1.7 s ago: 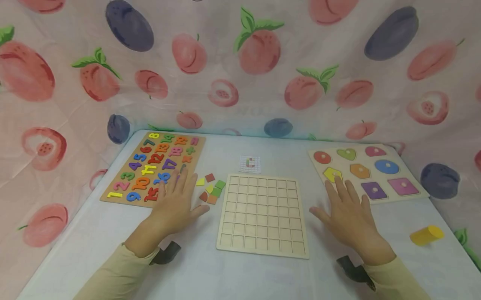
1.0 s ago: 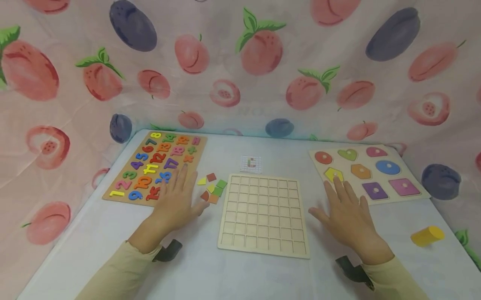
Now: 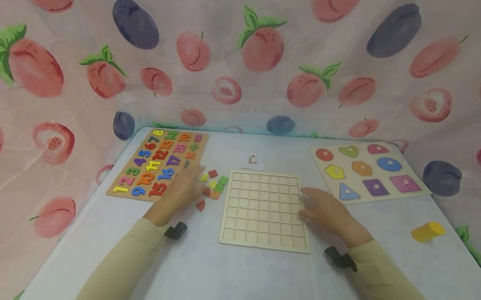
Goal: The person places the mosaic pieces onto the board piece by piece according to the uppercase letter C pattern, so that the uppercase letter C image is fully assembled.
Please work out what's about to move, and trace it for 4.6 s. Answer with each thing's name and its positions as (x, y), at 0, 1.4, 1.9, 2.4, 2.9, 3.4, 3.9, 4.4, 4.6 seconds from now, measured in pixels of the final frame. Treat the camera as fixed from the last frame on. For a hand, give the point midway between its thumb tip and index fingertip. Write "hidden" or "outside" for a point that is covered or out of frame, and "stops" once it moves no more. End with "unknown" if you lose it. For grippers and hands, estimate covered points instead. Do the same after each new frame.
yellow triangle mosaic piece: (204, 178) (205, 177) (204, 177) (204, 176) (203, 177) (208, 177) (226, 181) (241, 184) (245, 185)
left hand: (208, 177) (209, 176) (210, 177) (210, 178) (210, 179) (213, 177) (230, 179) (244, 183) (248, 183)

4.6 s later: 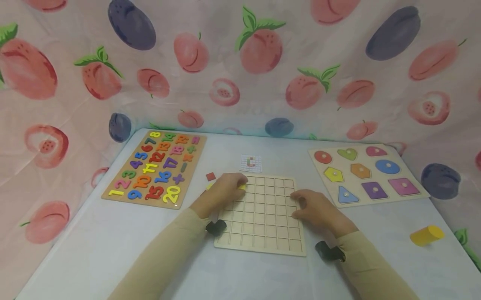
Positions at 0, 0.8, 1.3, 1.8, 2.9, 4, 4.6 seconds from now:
left hand: (246, 186) (253, 185) (254, 185) (255, 186) (239, 181) (209, 178) (210, 174)

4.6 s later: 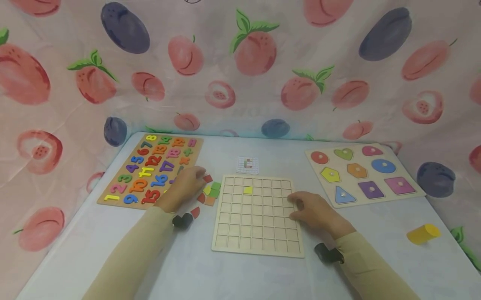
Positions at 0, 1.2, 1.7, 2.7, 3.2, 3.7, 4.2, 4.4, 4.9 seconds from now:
red square mosaic piece: (207, 179) (208, 178) (214, 178) (242, 186) (253, 190) (258, 191) stops
left hand: (207, 176) (209, 177) (216, 176) (243, 183) (253, 186) (258, 188) stops

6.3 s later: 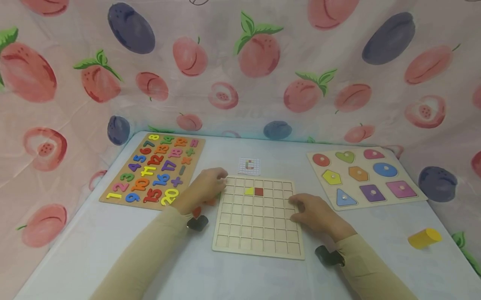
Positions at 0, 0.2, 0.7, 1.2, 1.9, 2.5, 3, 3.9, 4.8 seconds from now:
yellow triangle mosaic piece: (209, 191) (209, 191) (209, 191) (209, 191) (210, 189) (208, 188) (206, 188) (213, 190) (233, 193)
left hand: (228, 179) (224, 180) (216, 181) (213, 185) (213, 187) (210, 185) (207, 186) (213, 187) (233, 190)

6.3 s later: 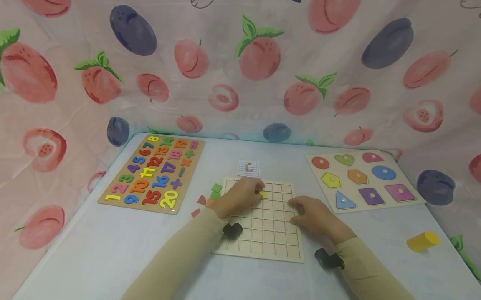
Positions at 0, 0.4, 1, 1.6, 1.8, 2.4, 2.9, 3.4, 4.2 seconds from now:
left hand: (264, 192) (268, 191) (269, 191) (268, 191) (268, 191) (267, 191) (253, 191) (230, 188) (216, 187)

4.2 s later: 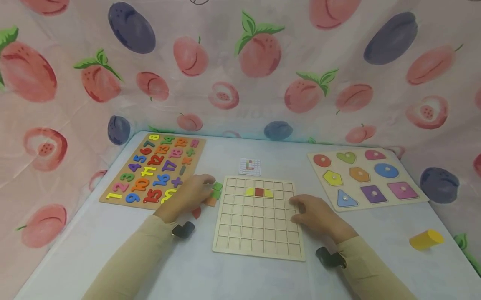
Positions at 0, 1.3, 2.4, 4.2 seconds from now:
green square mosaic piece: (217, 186) (214, 184) (212, 184) (239, 199)
left hand: (216, 186) (216, 183) (212, 183) (238, 196)

